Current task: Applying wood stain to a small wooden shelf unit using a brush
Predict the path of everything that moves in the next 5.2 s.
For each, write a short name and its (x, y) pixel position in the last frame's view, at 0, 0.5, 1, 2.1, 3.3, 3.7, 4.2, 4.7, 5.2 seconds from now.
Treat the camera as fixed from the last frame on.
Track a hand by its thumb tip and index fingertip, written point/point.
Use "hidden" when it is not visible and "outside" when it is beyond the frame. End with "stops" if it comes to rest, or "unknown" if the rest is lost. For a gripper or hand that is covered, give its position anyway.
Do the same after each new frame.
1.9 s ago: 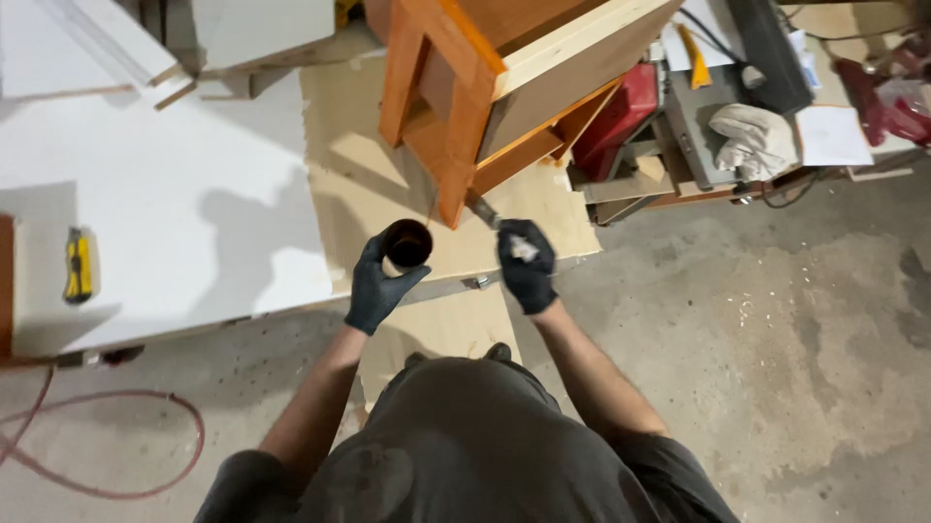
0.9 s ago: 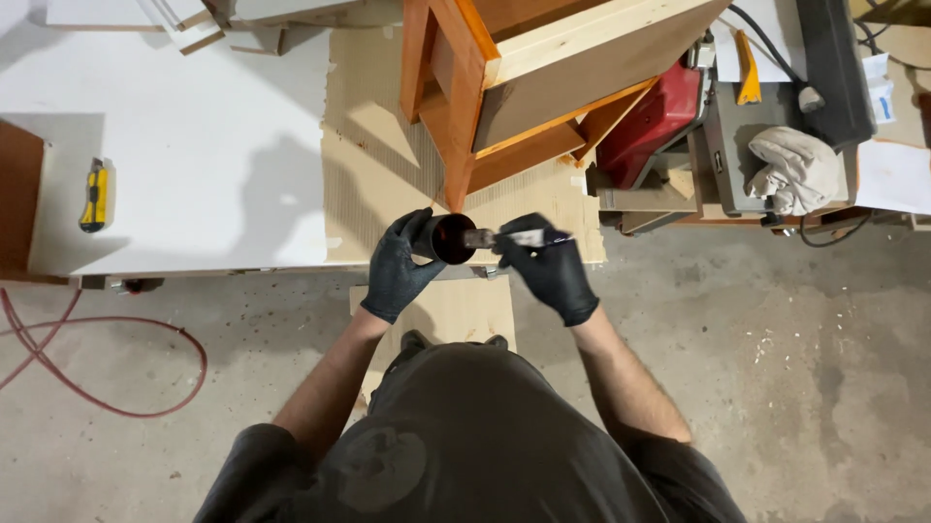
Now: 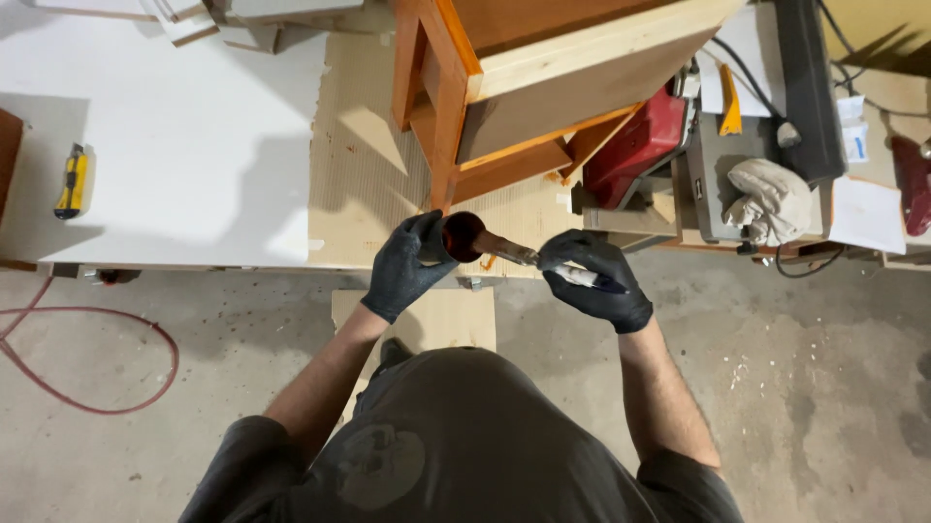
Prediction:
small dark cup of wood stain: (457, 237) (431, 231) (427, 228) (430, 221) (414, 221) (413, 221) (404, 223) (399, 219) (402, 215)
paintbrush with white and blue handle: (543, 261) (569, 117) (560, 143) (580, 129) (483, 196) (457, 178) (541, 200) (653, 107) (521, 158)
left hand: (460, 266)/(441, 211) (440, 248)/(416, 203) (438, 248)/(412, 203) (438, 245)/(411, 198) (419, 248)/(396, 200) (417, 249)/(398, 201) (408, 251)/(389, 198) (415, 246)/(386, 199) (421, 242)/(388, 199)
right hand: (539, 270)/(543, 260) (558, 117)/(575, 116) (545, 149)/(562, 143) (579, 131)/(592, 133) (477, 214)/(478, 206) (453, 178)/(451, 186) (548, 202)/(549, 206) (653, 126)/(649, 115) (532, 175)/(536, 159)

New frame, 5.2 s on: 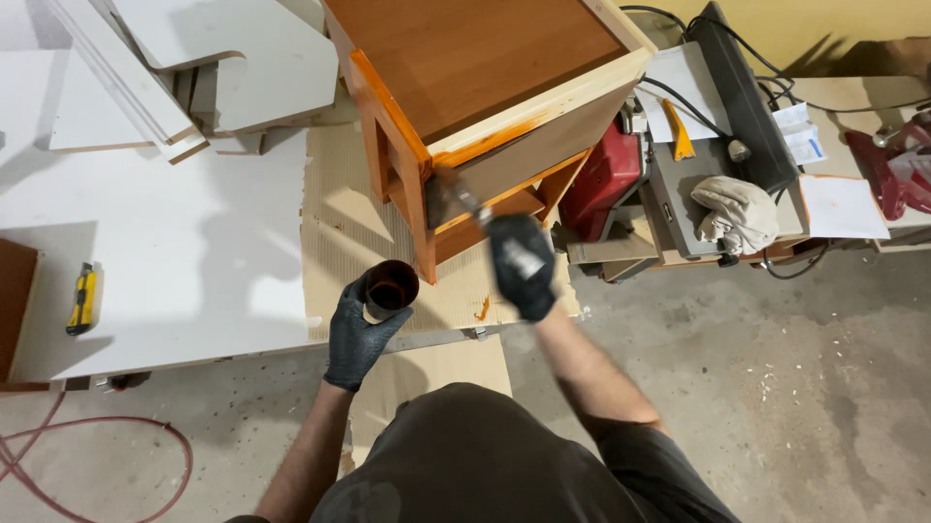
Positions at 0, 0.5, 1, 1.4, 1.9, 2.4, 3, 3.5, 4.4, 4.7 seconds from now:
small dark cup of wood stain: (390, 288) (393, 286) (392, 287) (396, 285) (389, 289) (406, 286) (417, 283) (419, 281) stops
paintbrush with white and blue handle: (487, 222) (535, 174) (545, 172) (469, 213) (581, 149) (535, 175) (639, 135) (538, 190) (518, 192) (649, 124)
left hand: (411, 310)/(375, 275) (415, 306)/(379, 270) (413, 306)/(381, 271) (417, 306)/(381, 272) (410, 309)/(376, 272) (426, 308)/(392, 272) (440, 304)/(403, 268) (441, 302)/(404, 267) (448, 301)/(411, 265) (448, 301)/(412, 266)
right hand: (500, 235)/(500, 220) (541, 196)/(519, 195) (544, 166)/(547, 173) (456, 218)/(465, 222) (583, 156)/(588, 152) (529, 186)/(525, 184) (597, 151)/(597, 147) (546, 193)/(544, 190) (514, 208)/(515, 199) (644, 119)/(643, 128)

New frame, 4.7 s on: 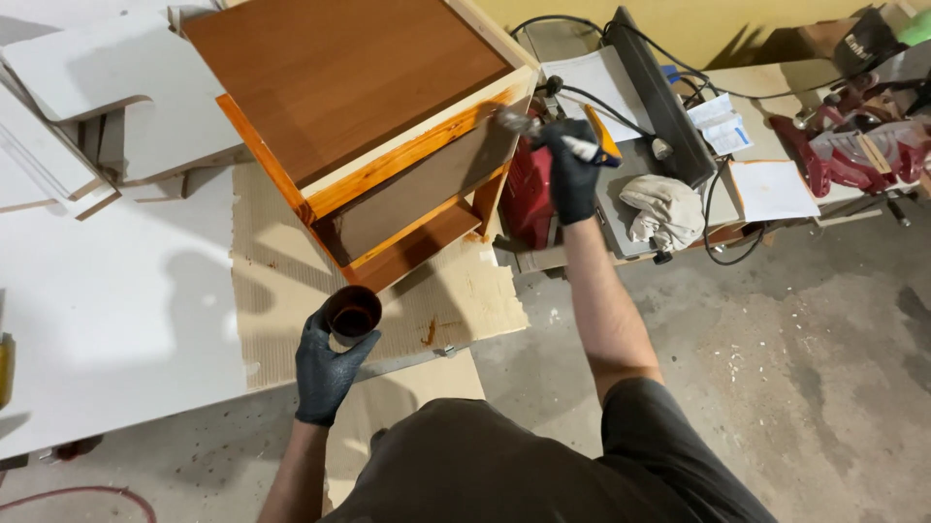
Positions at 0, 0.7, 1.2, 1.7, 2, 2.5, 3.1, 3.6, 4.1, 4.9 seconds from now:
small dark cup of wood stain: (352, 315) (357, 312) (360, 314) (361, 311) (366, 311) (361, 314) (367, 317) (367, 321) (368, 323) (339, 337)
paintbrush with white and blue handle: (553, 137) (478, 173) (589, 118) (508, 153) (569, 120) (593, 118) (599, 99) (585, 109) (567, 129) (399, 259)
left hand: (377, 334)/(338, 302) (382, 330)/(343, 300) (386, 333)/(343, 301) (388, 330)/(347, 299) (394, 330)/(351, 300) (386, 329)/(349, 299) (392, 335)/(353, 304) (392, 339)/(352, 308) (391, 341)/(353, 310) (361, 357)/(322, 325)
right hand: (547, 132)/(548, 141) (472, 184)/(474, 177) (578, 107)/(577, 116) (501, 165)/(502, 157) (564, 117)/(572, 119) (591, 117)/(600, 120) (607, 96)/(609, 100) (592, 104)/(594, 109) (575, 128)/(560, 135) (366, 275)/(362, 264)

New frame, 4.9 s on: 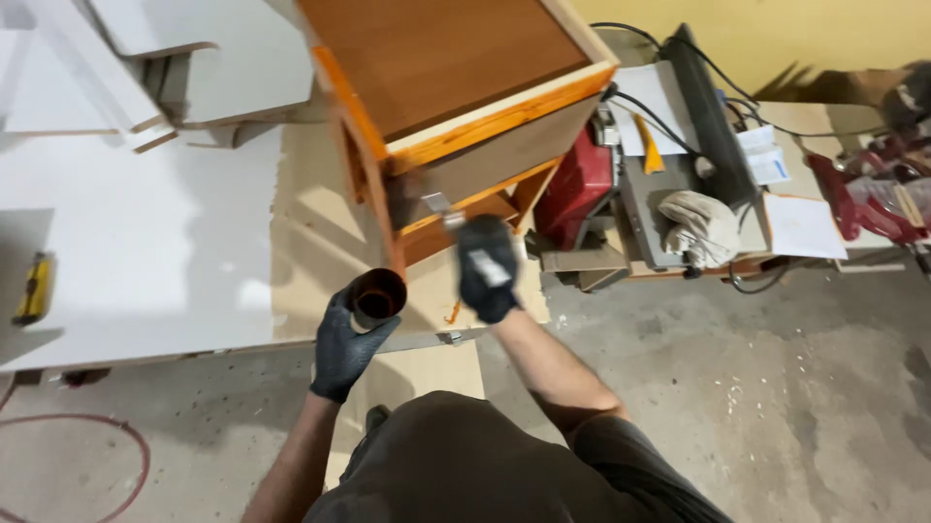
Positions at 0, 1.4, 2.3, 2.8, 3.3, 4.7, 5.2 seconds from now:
small dark cup of wood stain: (377, 299) (332, 306) (323, 303) (324, 304) (338, 305) (352, 328) (358, 322)
paintbrush with white and blue handle: (458, 228) (406, 278) (368, 215) (460, 269) (547, 192) (482, 204) (413, 262)
left hand: (396, 321)/(362, 286) (346, 331)/(318, 286) (337, 328)/(311, 283) (340, 327)/(315, 284) (355, 326)/(327, 286) (380, 348)/(340, 320) (384, 341)/(345, 310)
right hand: (424, 239)/(425, 227) (406, 282)/(398, 274) (362, 218)/(371, 211) (450, 264)/(448, 260) (554, 204)/(556, 199) (485, 212)/(479, 188) (413, 262)/(416, 266)

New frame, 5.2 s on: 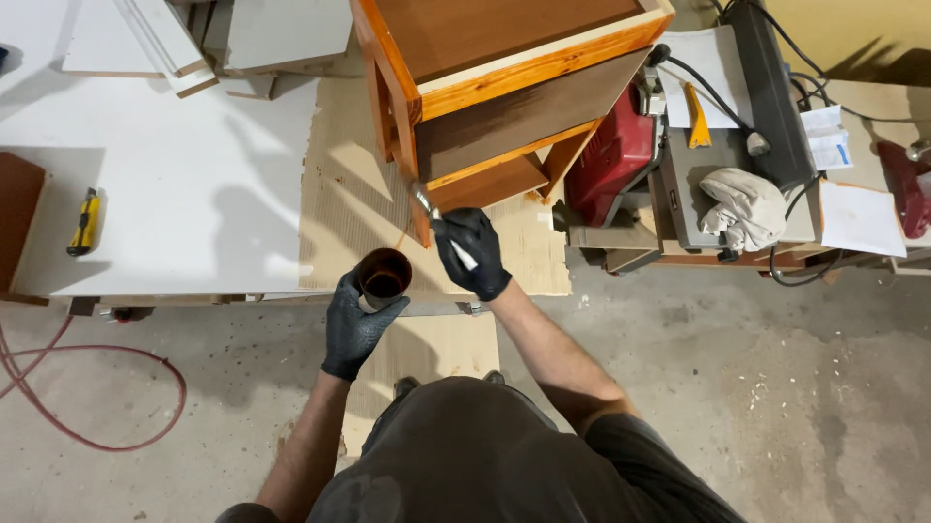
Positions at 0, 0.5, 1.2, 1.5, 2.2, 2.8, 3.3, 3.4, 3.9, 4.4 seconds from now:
small dark cup of wood stain: (383, 278) (404, 280) (423, 279) (435, 276) (420, 270) (408, 270) (406, 269) (404, 269) (389, 271) (381, 266)
paintbrush with white and blue handle: (441, 224) (515, 258) (481, 275) (512, 265) (507, 205) (456, 236) (528, 201) (474, 219) (437, 237) (429, 229)
left hand: (407, 298)/(371, 265) (411, 295)/(381, 255) (423, 294)/(396, 251) (434, 294)/(408, 251) (433, 293)/(403, 251) (425, 295)/(392, 255) (426, 293)/(392, 255) (424, 292)/(390, 254) (411, 294)/(374, 258) (403, 289)/(366, 254)
right hand: (441, 223)/(443, 228) (493, 255)/(504, 258) (462, 279)/(467, 268) (501, 262)/(508, 261) (507, 208)/(516, 201) (456, 242)/(454, 234) (528, 210)/(525, 204) (471, 226)/(468, 219) (431, 238)/(436, 231) (429, 226)/(441, 236)

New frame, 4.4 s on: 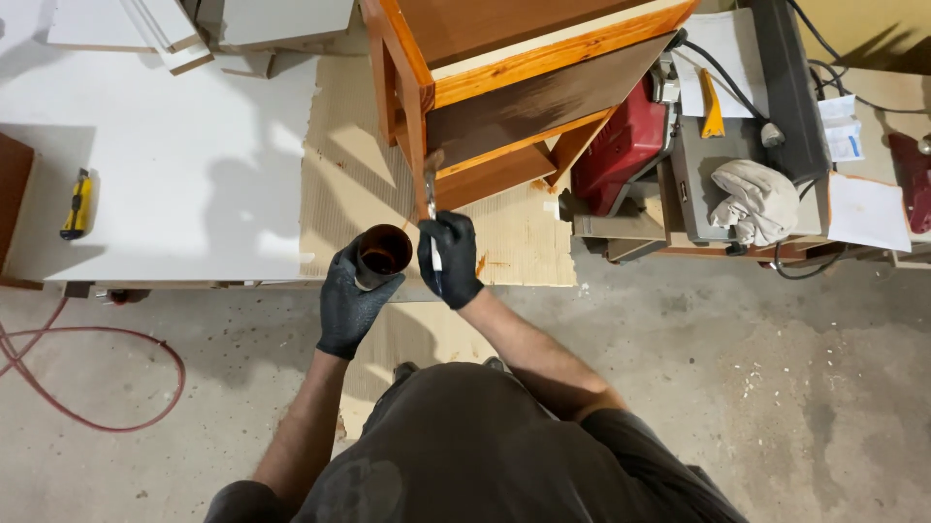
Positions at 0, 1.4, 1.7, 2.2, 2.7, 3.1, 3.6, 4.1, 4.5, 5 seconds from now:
small dark cup of wood stain: (383, 254) (387, 247) (387, 249) (396, 250) (407, 246) (407, 250) (408, 246) stops
paintbrush with white and blue handle: (432, 216) (520, 155) (541, 152) (619, 119) (517, 158) (678, 106) (562, 146) (533, 162) (620, 135) (498, 188)
left hand: (405, 278)/(367, 241) (408, 270)/(371, 231) (410, 271)/(372, 233) (418, 275)/(380, 236) (427, 271)/(389, 232) (428, 275)/(391, 235) (432, 273)/(393, 234) stops
right hand: (433, 213)/(445, 224) (522, 169)/(513, 163) (537, 162)/(538, 148) (573, 147)/(567, 143) (516, 170)/(516, 159) (590, 145)/(593, 138) (542, 173)/(547, 163) (508, 187)/(515, 174) (613, 136)/(620, 120) (492, 204)/(497, 192)

